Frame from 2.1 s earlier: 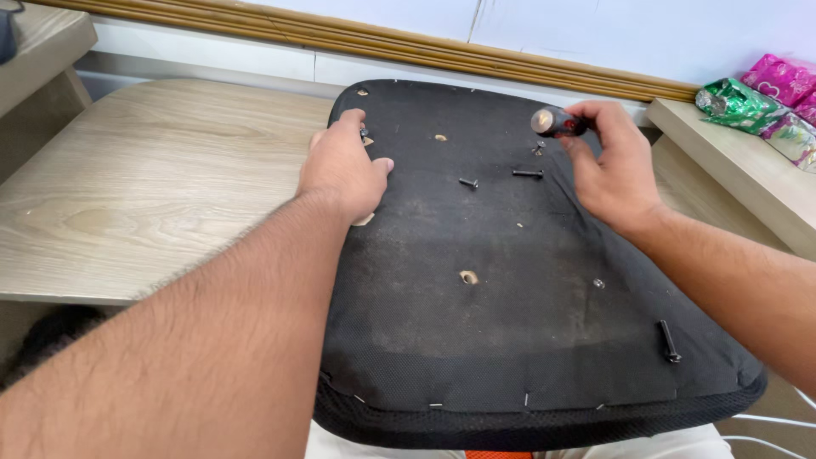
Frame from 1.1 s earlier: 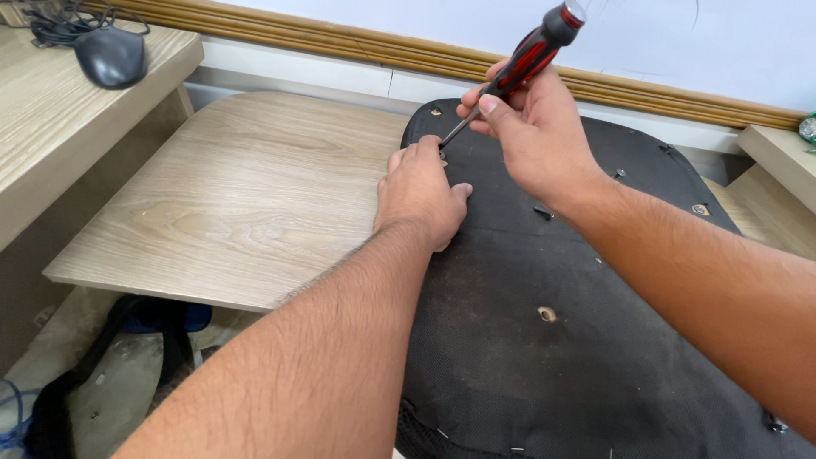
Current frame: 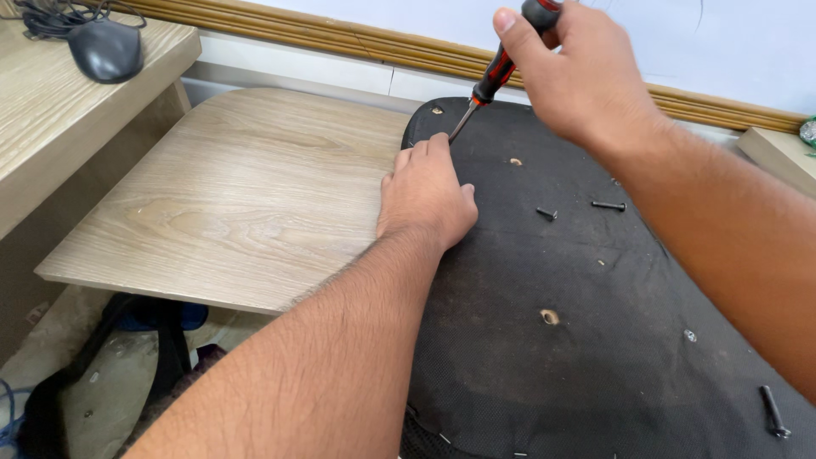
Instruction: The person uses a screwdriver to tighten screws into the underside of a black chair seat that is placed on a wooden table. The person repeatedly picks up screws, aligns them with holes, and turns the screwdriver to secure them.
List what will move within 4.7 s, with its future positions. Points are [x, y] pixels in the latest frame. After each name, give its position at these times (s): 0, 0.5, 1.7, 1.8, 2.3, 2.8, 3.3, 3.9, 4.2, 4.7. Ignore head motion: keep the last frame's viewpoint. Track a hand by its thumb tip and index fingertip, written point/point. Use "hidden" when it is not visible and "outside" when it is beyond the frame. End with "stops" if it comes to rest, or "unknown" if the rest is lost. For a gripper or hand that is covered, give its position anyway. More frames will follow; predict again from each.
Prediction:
red and black screwdriver: [497, 71] [503, 74] [499, 81] [501, 81] [505, 81] [518, 89] [601, 71] [652, 164] stops
left hand: [467, 192]/[437, 143] [467, 191]/[437, 151] [469, 191]/[438, 149] [469, 190]/[438, 149] [471, 187]/[439, 143] [472, 188]/[442, 148] [467, 184]/[441, 151] [477, 180]/[450, 145] [486, 184]/[452, 143] [489, 177]/[453, 132]
right hand: [507, 29]/[527, 61] [518, 18]/[532, 35] [490, 24]/[523, 1] [494, 24]/[522, 12] [508, 50]/[533, 10] [525, 65]/[534, 18] [632, 86]/[626, 75] [662, 186]/[668, 168] stops

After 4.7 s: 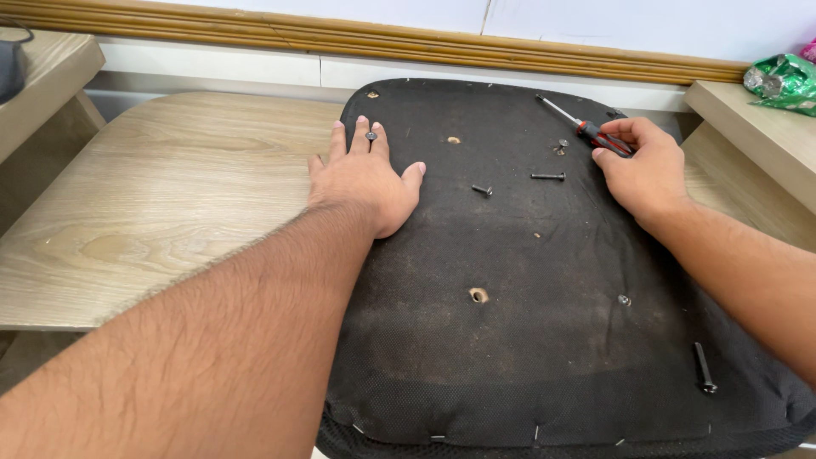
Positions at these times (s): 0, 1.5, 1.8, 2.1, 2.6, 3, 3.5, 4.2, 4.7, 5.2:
left hand: [414, 166]/[373, 123] [411, 166]/[373, 138] [407, 160]/[377, 160] [378, 143]/[362, 132] [373, 133]/[354, 111] [376, 136]/[351, 109] [372, 141]/[356, 115] [374, 143]/[349, 113] [370, 144]/[348, 108] [375, 136]/[355, 116]

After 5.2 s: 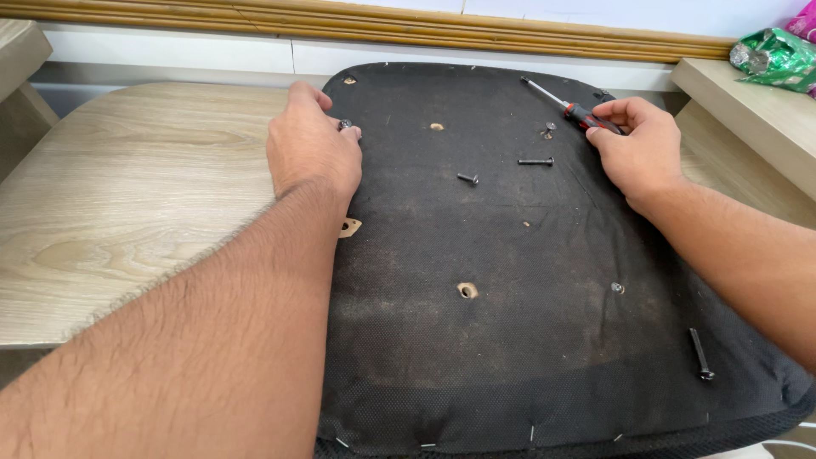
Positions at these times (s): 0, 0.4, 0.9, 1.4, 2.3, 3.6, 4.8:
red and black screwdriver: [578, 115] [579, 114] [573, 106] [505, 167] [499, 189] stops
black screw: [345, 124] [365, 122] [447, 169] [468, 169] [492, 183] [488, 179] [467, 168]
short black screw: [468, 177] [468, 177] [468, 177] [541, 171] [656, 162] hidden [661, 154]
left hand: [352, 130]/[329, 109] [380, 125]/[359, 111] [467, 164]/[445, 165] [473, 174]/[458, 163] [493, 188]/[485, 181] [490, 184]/[482, 181] [477, 175]/[468, 169]
right hand: [593, 134]/[597, 116] [594, 129]/[600, 114] [593, 126]/[597, 107] [519, 196]/[507, 169] [626, 160]/[640, 155] [632, 159]/[637, 164] [630, 158]/[638, 164]

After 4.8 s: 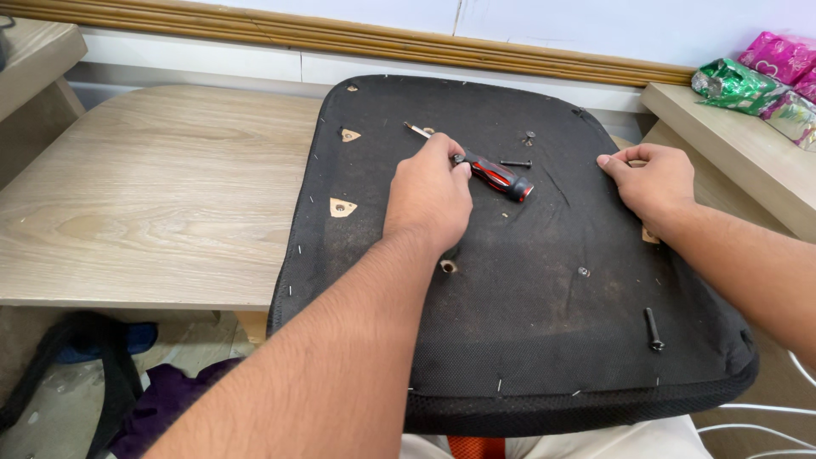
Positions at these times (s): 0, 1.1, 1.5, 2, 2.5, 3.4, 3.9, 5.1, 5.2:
black screw: [458, 159] [430, 154] stops
left hand: [466, 166]/[459, 161] [436, 162]/[427, 155] stops

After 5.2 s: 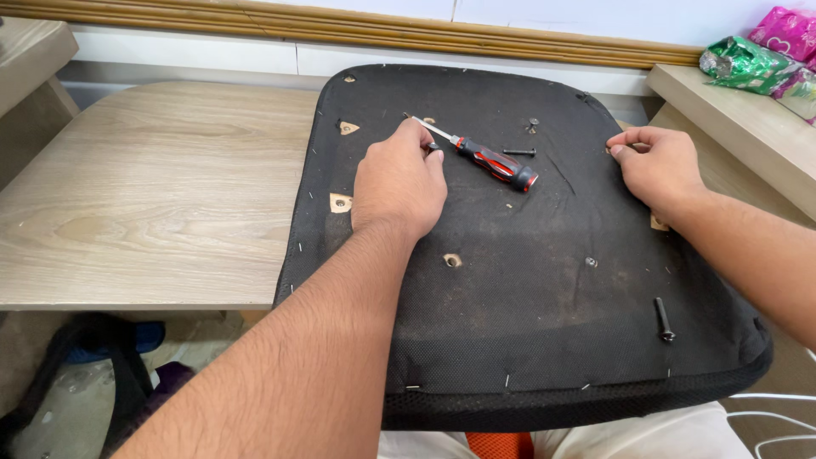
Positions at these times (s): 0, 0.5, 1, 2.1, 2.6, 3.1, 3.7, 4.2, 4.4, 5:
right hand: [611, 147]/[609, 146] [613, 148]/[624, 140] [613, 149]/[625, 150] [627, 150]/[613, 149] [611, 151]/[610, 150] [620, 154]/[615, 156] [616, 149]/[627, 152] [608, 147]/[624, 158] [615, 152]/[613, 143] [617, 148]/[612, 143]

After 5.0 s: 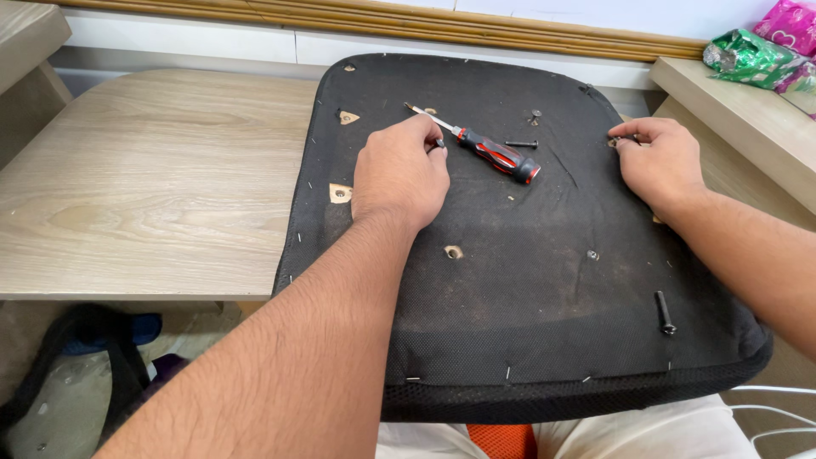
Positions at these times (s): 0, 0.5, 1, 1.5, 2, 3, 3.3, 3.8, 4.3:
right hand: [619, 142]/[615, 138] [609, 139]/[624, 144] [604, 142]/[622, 157] [617, 143]/[613, 139] [606, 139]/[625, 159] [611, 141]/[626, 151] [610, 141]/[608, 142] [610, 132]/[617, 136] [609, 141]/[625, 162]

